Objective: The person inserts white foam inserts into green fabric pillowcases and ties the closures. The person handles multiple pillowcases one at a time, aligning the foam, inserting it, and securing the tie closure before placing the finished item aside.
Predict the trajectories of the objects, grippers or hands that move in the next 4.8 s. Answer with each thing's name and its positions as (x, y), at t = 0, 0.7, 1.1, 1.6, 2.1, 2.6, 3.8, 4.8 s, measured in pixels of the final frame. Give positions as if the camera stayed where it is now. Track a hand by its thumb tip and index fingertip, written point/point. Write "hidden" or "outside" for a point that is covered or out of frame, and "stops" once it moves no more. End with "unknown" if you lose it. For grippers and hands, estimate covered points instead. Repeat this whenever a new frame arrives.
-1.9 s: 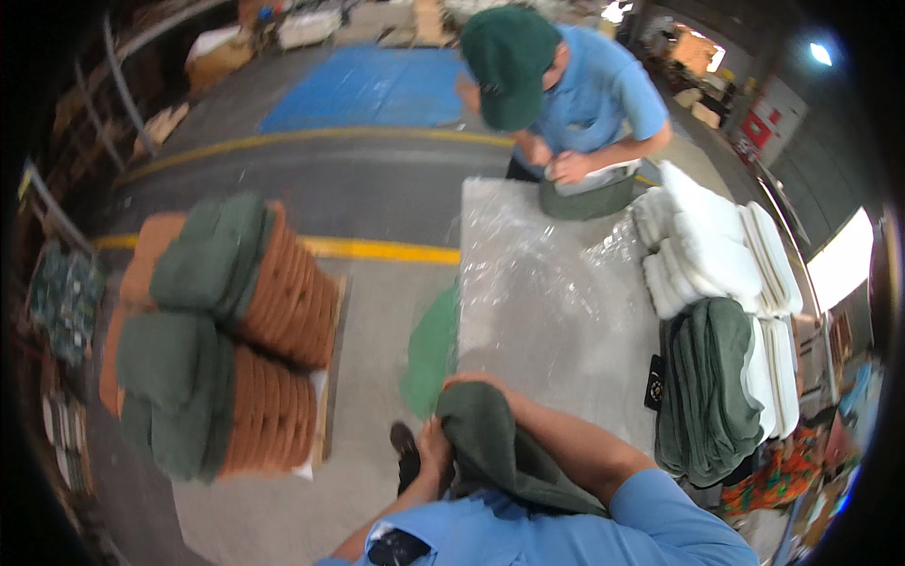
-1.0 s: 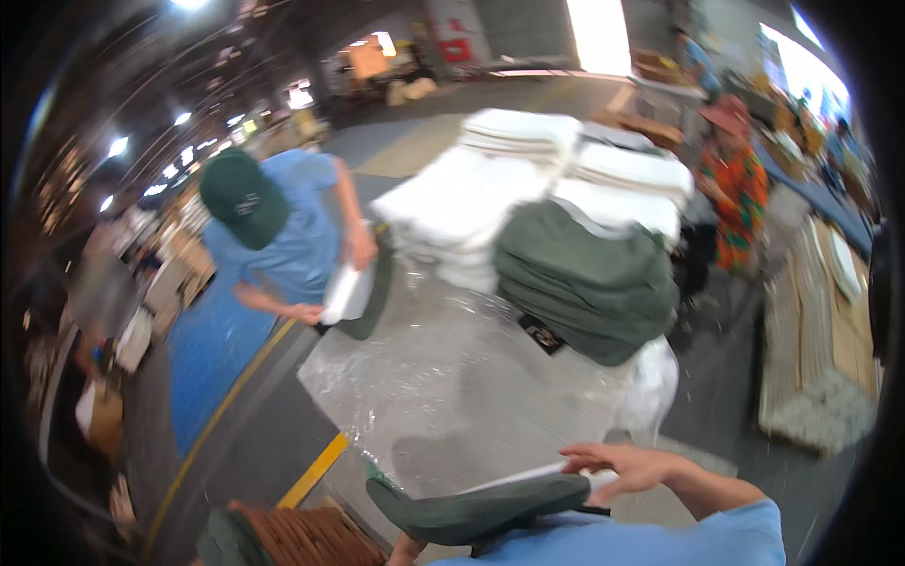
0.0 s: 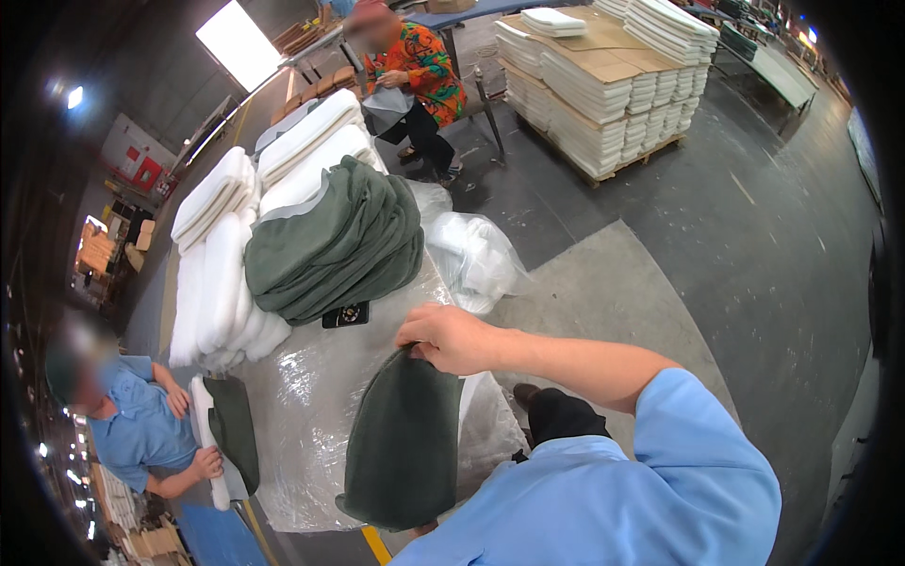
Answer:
green pillowcase with white foam insert: (404, 441) (456, 464) (467, 451) (482, 444) (485, 456) (478, 456) (458, 462) (456, 455)
left hand: (420, 493)/(421, 487) (395, 544)/(397, 543) (438, 471)/(427, 453) (482, 507)/(466, 496) (489, 506)/(479, 515) (494, 404)/(495, 403) (510, 437)/(490, 440) (508, 435)/(495, 450)
right hand: (416, 348)/(400, 341) (500, 428)/(473, 429) (506, 426)/(483, 421) (500, 434)/(492, 437) (493, 447)/(487, 461) (497, 440)/(502, 448) (498, 429)/(498, 423) (496, 449)/(495, 446)

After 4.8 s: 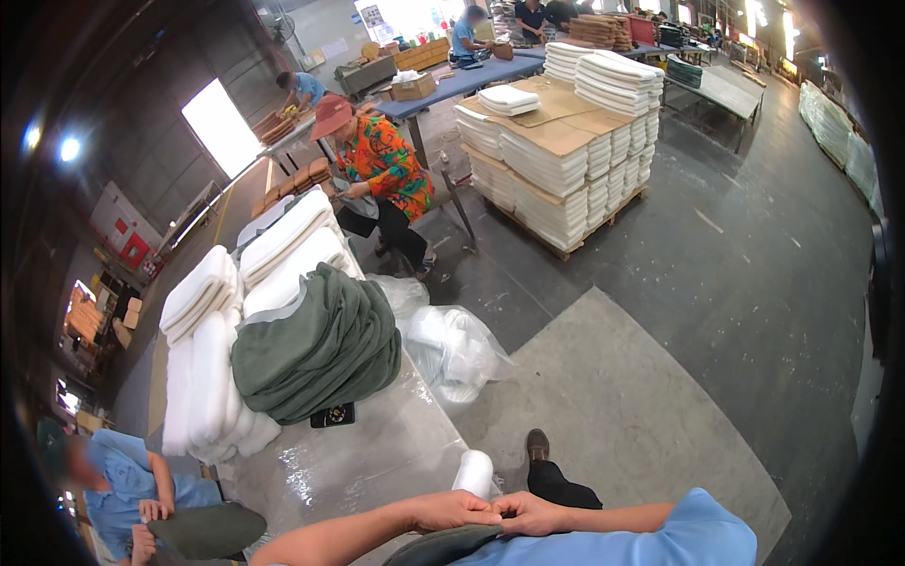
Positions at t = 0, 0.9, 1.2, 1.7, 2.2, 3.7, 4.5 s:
green pillowcase with white foam insert: (450, 541) (430, 547) (430, 550) (424, 538) (469, 493) (460, 495) (463, 500)
left hand: (497, 519)/(487, 533) (486, 530)/(459, 532) (484, 523)/(461, 519) (466, 515)/(447, 517) (475, 482)/(467, 486) (484, 444)/(478, 460) (488, 452)/(488, 467)
right hand: (488, 532)/(488, 530) (480, 530)/(486, 526) (482, 527)/(493, 523) (478, 511)/(485, 505) (477, 487)/(470, 479) (490, 461)/(484, 456) (480, 469)/(479, 468)

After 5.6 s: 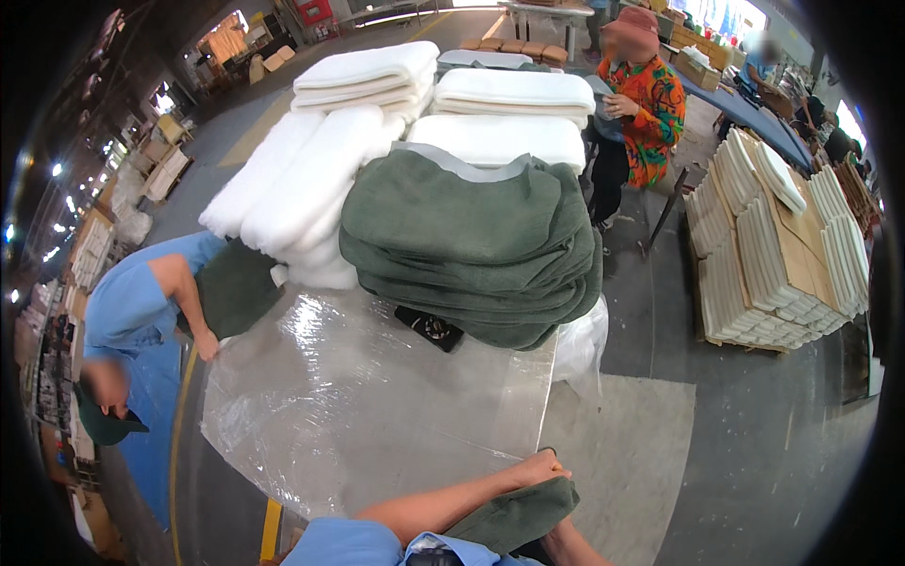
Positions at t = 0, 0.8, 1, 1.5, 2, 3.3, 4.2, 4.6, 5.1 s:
green pillowcase with white foam insert: (512, 516) (509, 507) (508, 509) (506, 513) (495, 517) (481, 503) (462, 491) (436, 475) (467, 516)
left hand: (571, 476)/(549, 481) (572, 477)/(547, 481) (569, 472)/(542, 478) (551, 482)/(541, 485) (520, 497)/(504, 496) (410, 503)/(405, 500) (399, 495)/(404, 464) (403, 421)/(416, 397) (460, 503)/(468, 497)
right hand: (563, 473)/(541, 471) (558, 473)/(541, 472) (574, 472)/(556, 469) (564, 482)/(549, 481) (550, 485)/(539, 482) outside/(450, 544) (486, 520)/(491, 483) outside/(441, 520) outside

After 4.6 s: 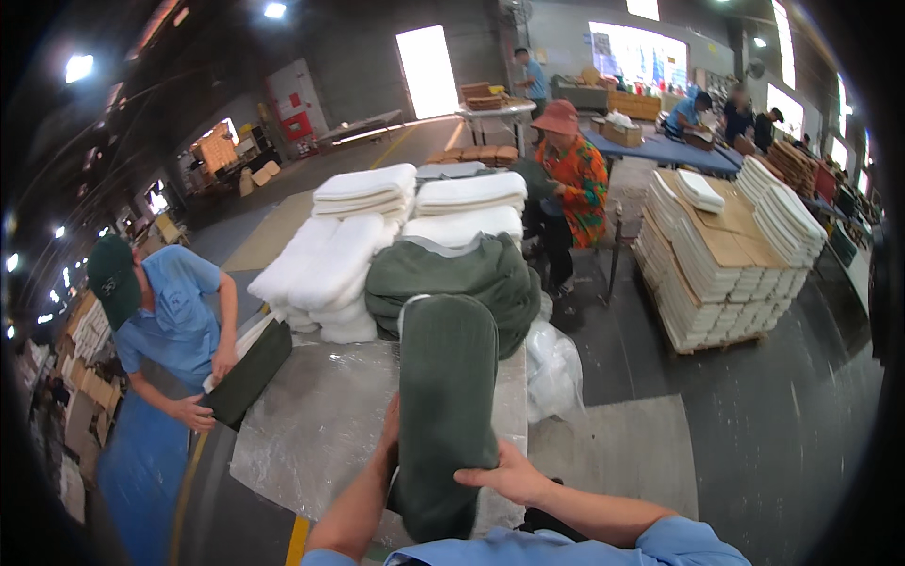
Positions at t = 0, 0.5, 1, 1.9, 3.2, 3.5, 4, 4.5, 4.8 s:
green pillowcase with white foam insert: (445, 417) (478, 478) (473, 478) (528, 500) (532, 484) (524, 493) (511, 502) (516, 511) (521, 511)
left hand: (418, 393)/(424, 383) (472, 476)/(478, 478) (476, 472)/(481, 476) (503, 459)/(503, 472) (519, 445)/(515, 444) (512, 456)/(510, 451) (503, 456)/(501, 457) (520, 465)/(518, 464) (541, 462)/(538, 466)
right hand: (458, 472)/(454, 443) (460, 506)/(476, 521) (526, 460)/(516, 468) (543, 471)/(533, 474) (542, 429)/(536, 436) (534, 437)/(532, 442) (526, 443)/(527, 446) (534, 456)/(535, 458) (548, 455)/(546, 459)

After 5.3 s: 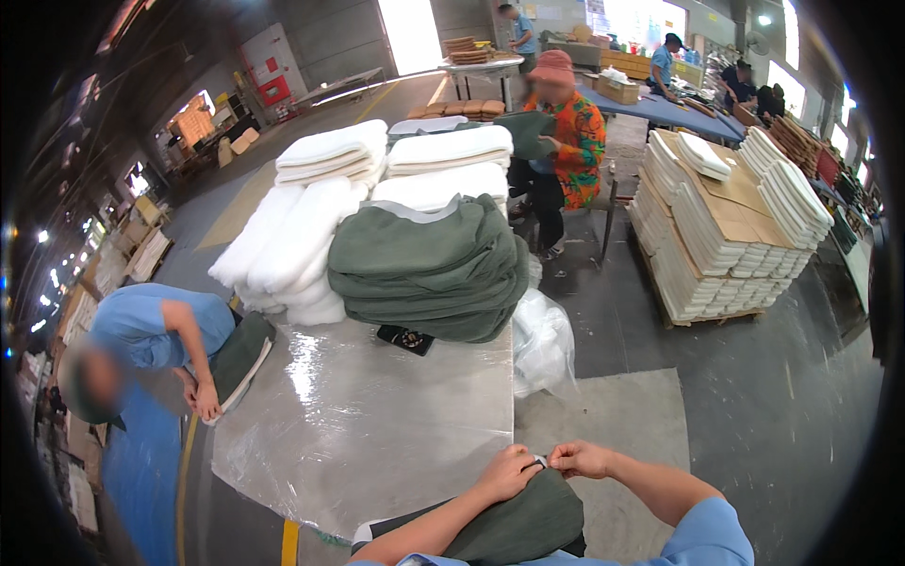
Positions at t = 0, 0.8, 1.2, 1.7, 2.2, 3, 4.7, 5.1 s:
green pillowcase with white foam insert: (512, 524) (512, 508) (516, 504) (521, 501) (517, 500) (513, 521) (490, 513) (498, 504)
left hand: (539, 464)/(536, 461) (549, 446)/(546, 451) (565, 451)/(555, 457) (558, 446)/(552, 454) (565, 450)/(553, 455) (542, 456)/(524, 465) (532, 463)/(522, 458) (524, 459)/(508, 456)
right hand: (549, 462)/(546, 466) (558, 453)/(553, 458) (559, 450)/(554, 455) (550, 442)/(546, 447) (549, 437)/(543, 443) (544, 462)/(534, 466) (523, 474)/(516, 476) (534, 460)/(525, 461)

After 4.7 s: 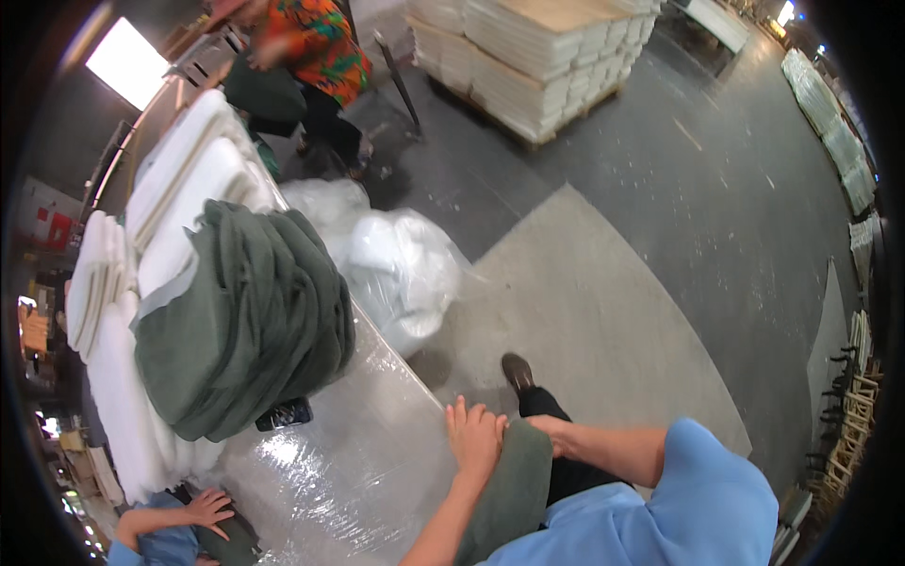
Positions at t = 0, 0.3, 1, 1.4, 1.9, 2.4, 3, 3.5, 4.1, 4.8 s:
green pillowcase with white foam insert: (506, 492) (506, 481) (522, 462) (523, 456) (500, 479) (453, 546) (341, 529) (432, 549) (459, 544) (480, 540)
left hand: (503, 418)/(489, 418) (493, 424)/(475, 427) (495, 419)/(484, 423) (489, 416)/(478, 423) (465, 482)/(467, 462) outside (336, 539)/(338, 509) (378, 540)/(388, 514) (391, 527)/(402, 505) (462, 526)/(459, 494)
right hand: (504, 429)/(499, 437) (502, 414)/(496, 423) (500, 410)/(496, 421) (498, 417)/(496, 428) (537, 444)/(510, 421) (515, 520)/(475, 515) outside (468, 534)/(473, 507) (505, 517)/(517, 511) (489, 496)/(481, 489)

